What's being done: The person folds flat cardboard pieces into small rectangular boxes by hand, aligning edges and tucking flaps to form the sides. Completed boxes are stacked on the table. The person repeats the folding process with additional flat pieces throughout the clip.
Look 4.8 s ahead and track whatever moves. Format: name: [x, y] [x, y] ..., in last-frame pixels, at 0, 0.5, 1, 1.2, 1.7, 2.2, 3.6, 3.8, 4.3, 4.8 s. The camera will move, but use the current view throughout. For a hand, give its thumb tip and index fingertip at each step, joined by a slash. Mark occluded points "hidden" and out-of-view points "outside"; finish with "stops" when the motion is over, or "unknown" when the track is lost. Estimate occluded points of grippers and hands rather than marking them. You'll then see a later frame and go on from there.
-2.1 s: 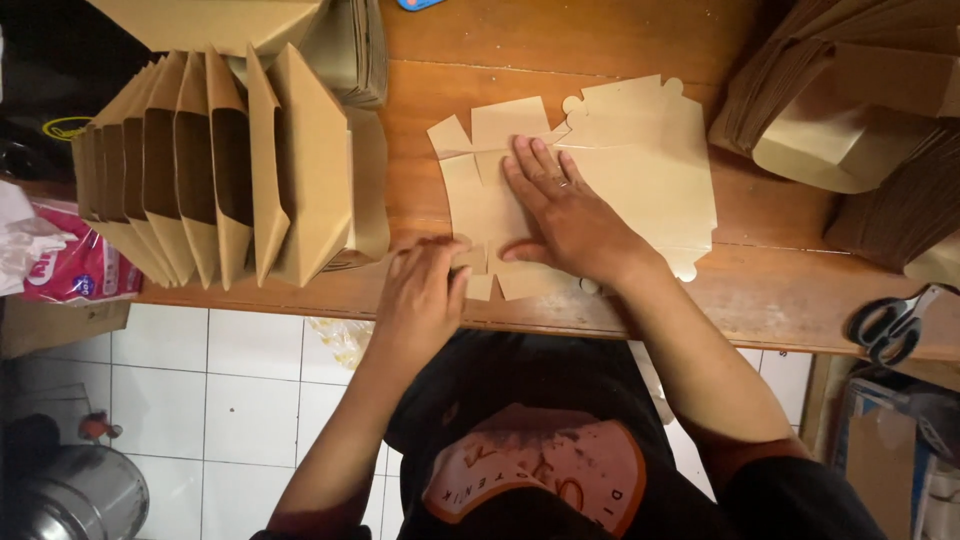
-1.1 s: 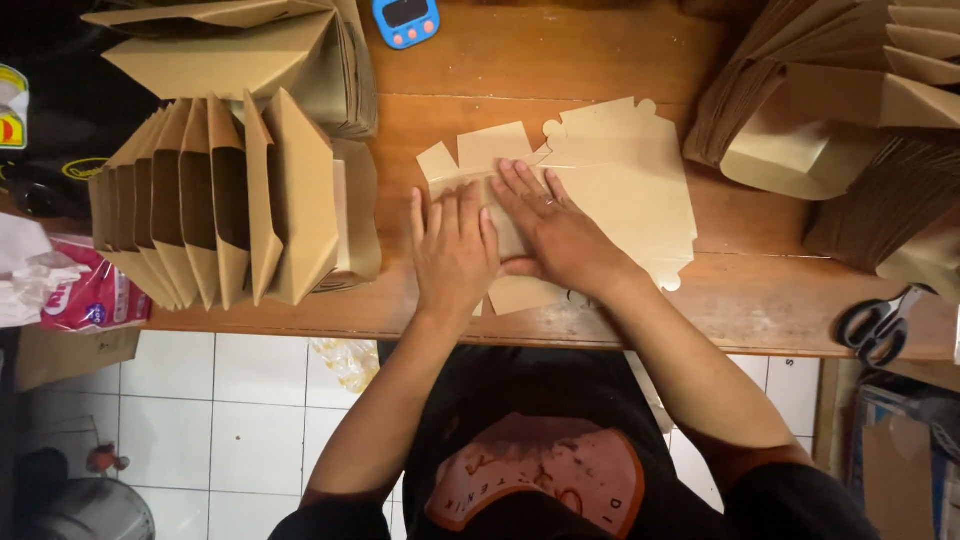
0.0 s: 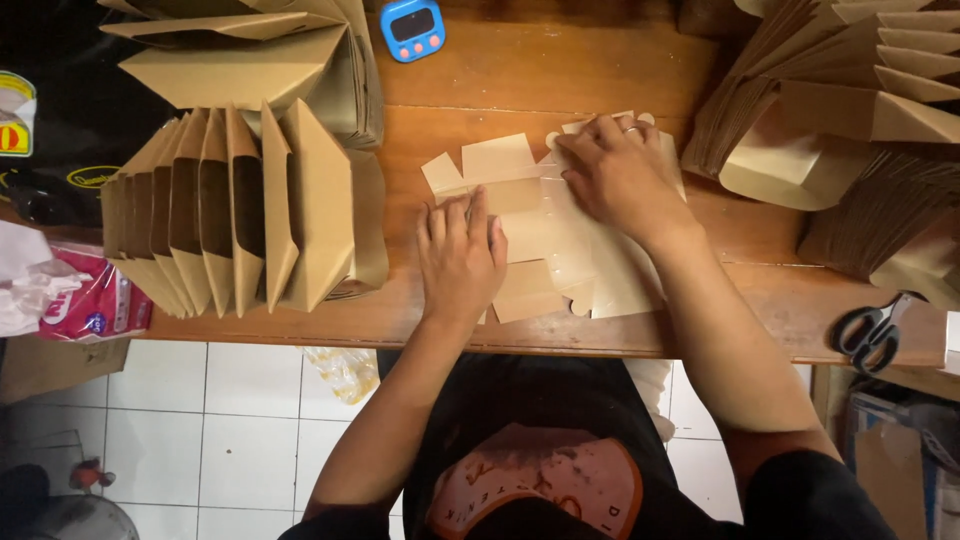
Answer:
brown cardboard box blank: [561, 225] [560, 225] [561, 224] [562, 224] [559, 226] [557, 232] [558, 247] [558, 245] [556, 244] [555, 254]
left hand: [497, 222]/[482, 190] [498, 222]/[483, 189] [501, 221]/[484, 189] [500, 222]/[484, 190] [497, 223]/[482, 190] [498, 220]/[481, 190] [535, 220]/[532, 203] [534, 223]/[530, 208] [529, 218]/[529, 212] [526, 224]/[528, 218]
right hand: [568, 179]/[563, 144] [552, 181]/[560, 159] [551, 201]/[550, 184] [563, 201]/[559, 190] [598, 186]/[604, 137] [579, 211]/[590, 179] [618, 230]/[621, 187] [620, 232]/[623, 186] [631, 202]/[630, 188] [641, 222]/[650, 183]

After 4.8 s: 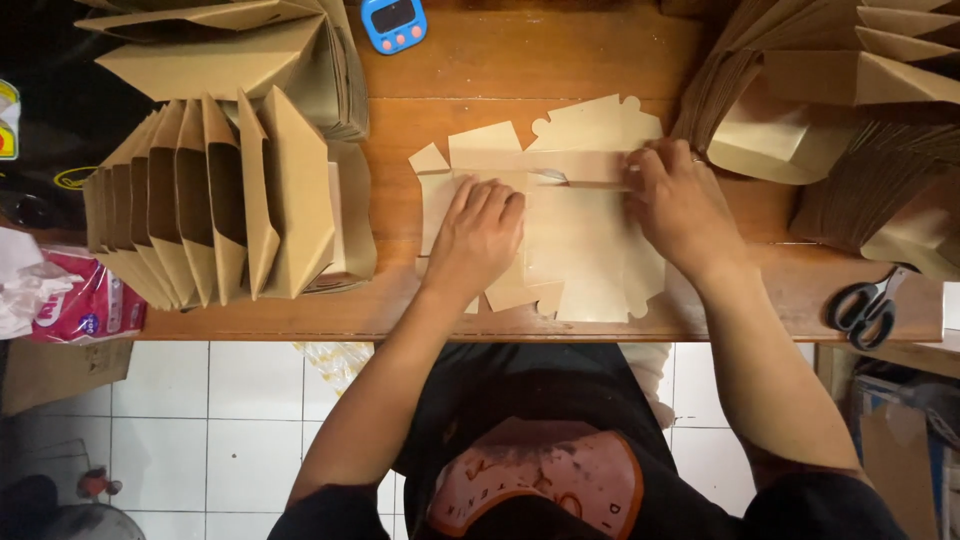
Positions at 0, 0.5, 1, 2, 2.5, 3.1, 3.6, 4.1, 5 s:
brown cardboard box blank: [546, 240] [540, 245] [536, 242] [528, 240] [520, 240] [526, 239] [522, 230] [520, 221] [525, 222]
left hand: [515, 210]/[516, 204] [510, 213]/[512, 205] [511, 214]/[515, 203] [565, 231]/[574, 209] [562, 236]/[565, 219] [539, 289]/[535, 259] [518, 314]/[505, 270] [512, 293]/[507, 274] [527, 289]/[548, 274]
right hand: [632, 205]/[639, 165] [635, 200]/[631, 192] [625, 225]/[637, 206] [619, 210]/[622, 202] [622, 237]/[619, 217] [622, 251]/[633, 212] [526, 326]/[531, 274] [520, 277]/[530, 266] [563, 295]/[572, 284]

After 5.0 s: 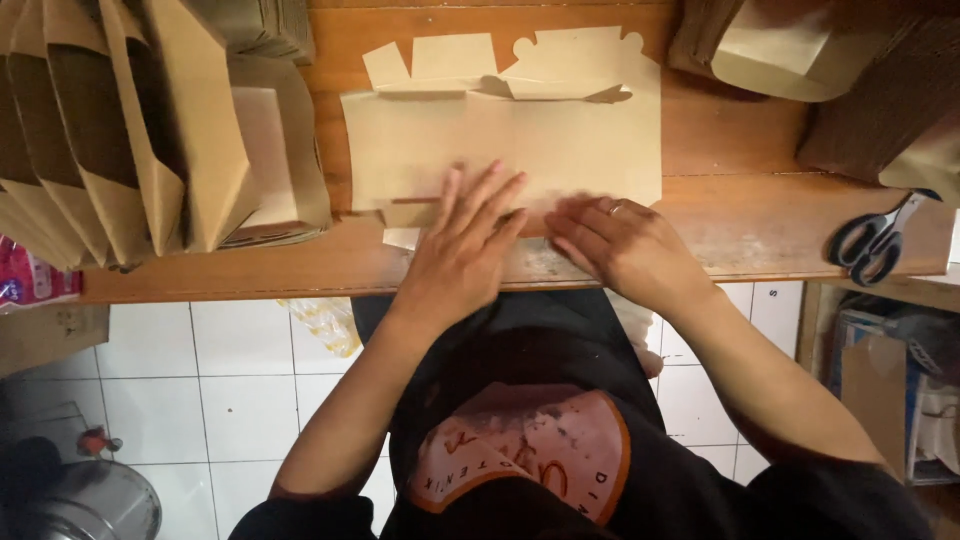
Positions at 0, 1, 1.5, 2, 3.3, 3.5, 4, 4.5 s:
brown cardboard box blank: [502, 158] [500, 159] [501, 155] [496, 159] [537, 140] [530, 131] [526, 138] [526, 125]
left hand: [506, 234]/[530, 217] [542, 251]/[554, 217] [562, 214]/[579, 192] [556, 246]/[564, 233] [512, 252]/[516, 251] [479, 238]/[485, 236] [475, 250]/[490, 236] [496, 219]/[480, 177]
right hand: [546, 240]/[555, 227] [561, 216]/[597, 141] [590, 237]/[597, 216] [583, 215]/[593, 211] [640, 174]/[667, 121] [632, 208]/[595, 192] [602, 253]/[621, 251] [572, 216]/[593, 179]

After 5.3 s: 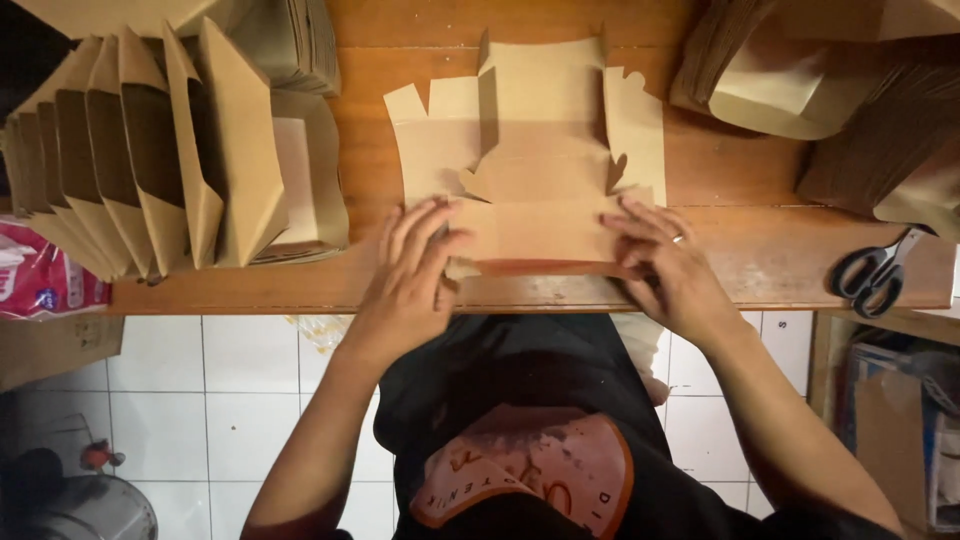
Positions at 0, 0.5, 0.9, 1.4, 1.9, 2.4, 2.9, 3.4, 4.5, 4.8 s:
brown cardboard box blank: [546, 162] [554, 204] [553, 186] [558, 174] [553, 164] [550, 169] [555, 211] [565, 212] [571, 147] [571, 148]
left hand: [443, 279]/[469, 238] [469, 286]/[489, 247] [489, 252]/[484, 249] [505, 215]/[467, 182] [537, 216]/[493, 144] [516, 237]/[448, 170] [449, 262]/[487, 205] [509, 290]/[505, 238] [548, 205]/[516, 149] [545, 207]/[515, 152]
right hand: [612, 273]/[625, 266] [605, 317]/[597, 260] [614, 290]/[591, 244] [597, 236]/[615, 224] [591, 223]/[665, 139] [601, 230]/[654, 155] [642, 300]/[656, 289] [635, 264]/[607, 239] [585, 210]/[684, 140] [569, 218]/[637, 152]

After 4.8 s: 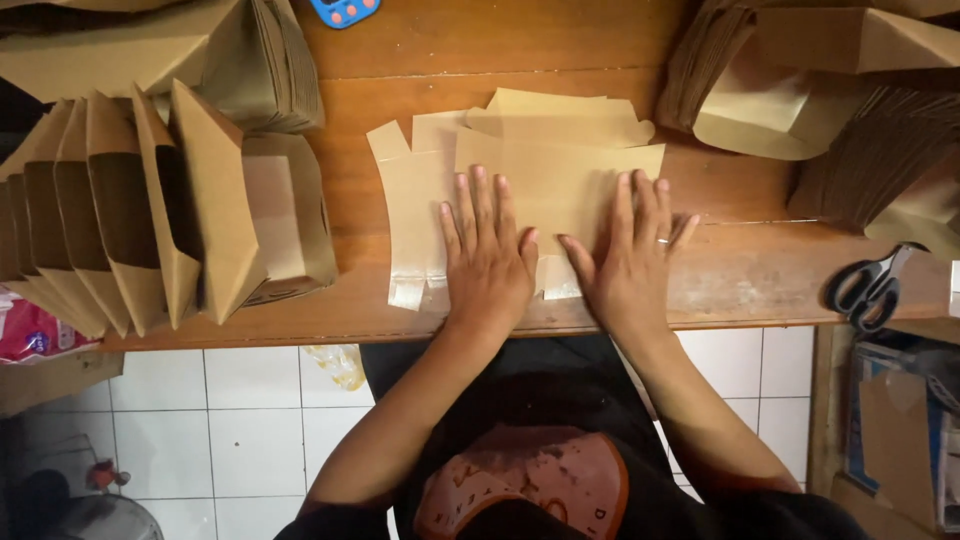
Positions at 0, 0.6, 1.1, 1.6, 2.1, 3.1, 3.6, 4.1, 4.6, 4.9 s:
brown cardboard box blank: [558, 174] [568, 190] [560, 272] [540, 270] [535, 271] [546, 283] [547, 274] [520, 208] [526, 179] [505, 191]
left hand: [534, 233]/[502, 180] [479, 244]/[434, 185] [476, 232]/[470, 209] [458, 203]/[455, 163] [465, 176]/[474, 138] [512, 231]/[519, 178] [465, 231]/[444, 179] [599, 297]/[560, 223] [543, 278]/[546, 258] [548, 270]/[541, 253]
right hand: [559, 244]/[624, 177] [633, 236]/[655, 224] [645, 242]/[682, 216] [607, 198]/[639, 136] [591, 176]/[584, 109] [559, 225]/[552, 179] [600, 205]/[634, 140] [615, 178]/[614, 168] [651, 191]/[662, 157] [564, 252]/[588, 214]

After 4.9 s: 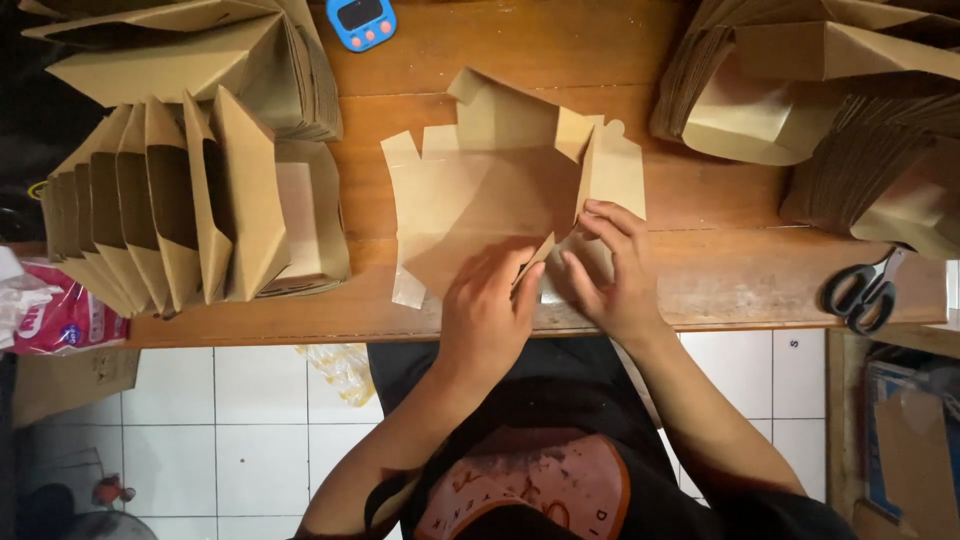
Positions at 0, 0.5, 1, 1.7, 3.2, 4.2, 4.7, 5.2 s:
brown cardboard box blank: [507, 192] [514, 184] [465, 244] [466, 228] [468, 221] [480, 232] [478, 225] [454, 246]
left hand: [548, 265]/[541, 249] [534, 265]/[527, 255] [517, 266]/[517, 247] [507, 243]/[502, 265] [508, 270]/[510, 251] [544, 269]/[529, 230] [532, 293]/[522, 281] [530, 269]/[515, 274]
right hand: [564, 251]/[585, 213] [544, 254]/[568, 224] [538, 269]/[535, 266] [551, 278]/[514, 259] [538, 306]/[557, 275] [557, 250]/[585, 237] [564, 252]/[572, 254] [545, 263]/[560, 230]

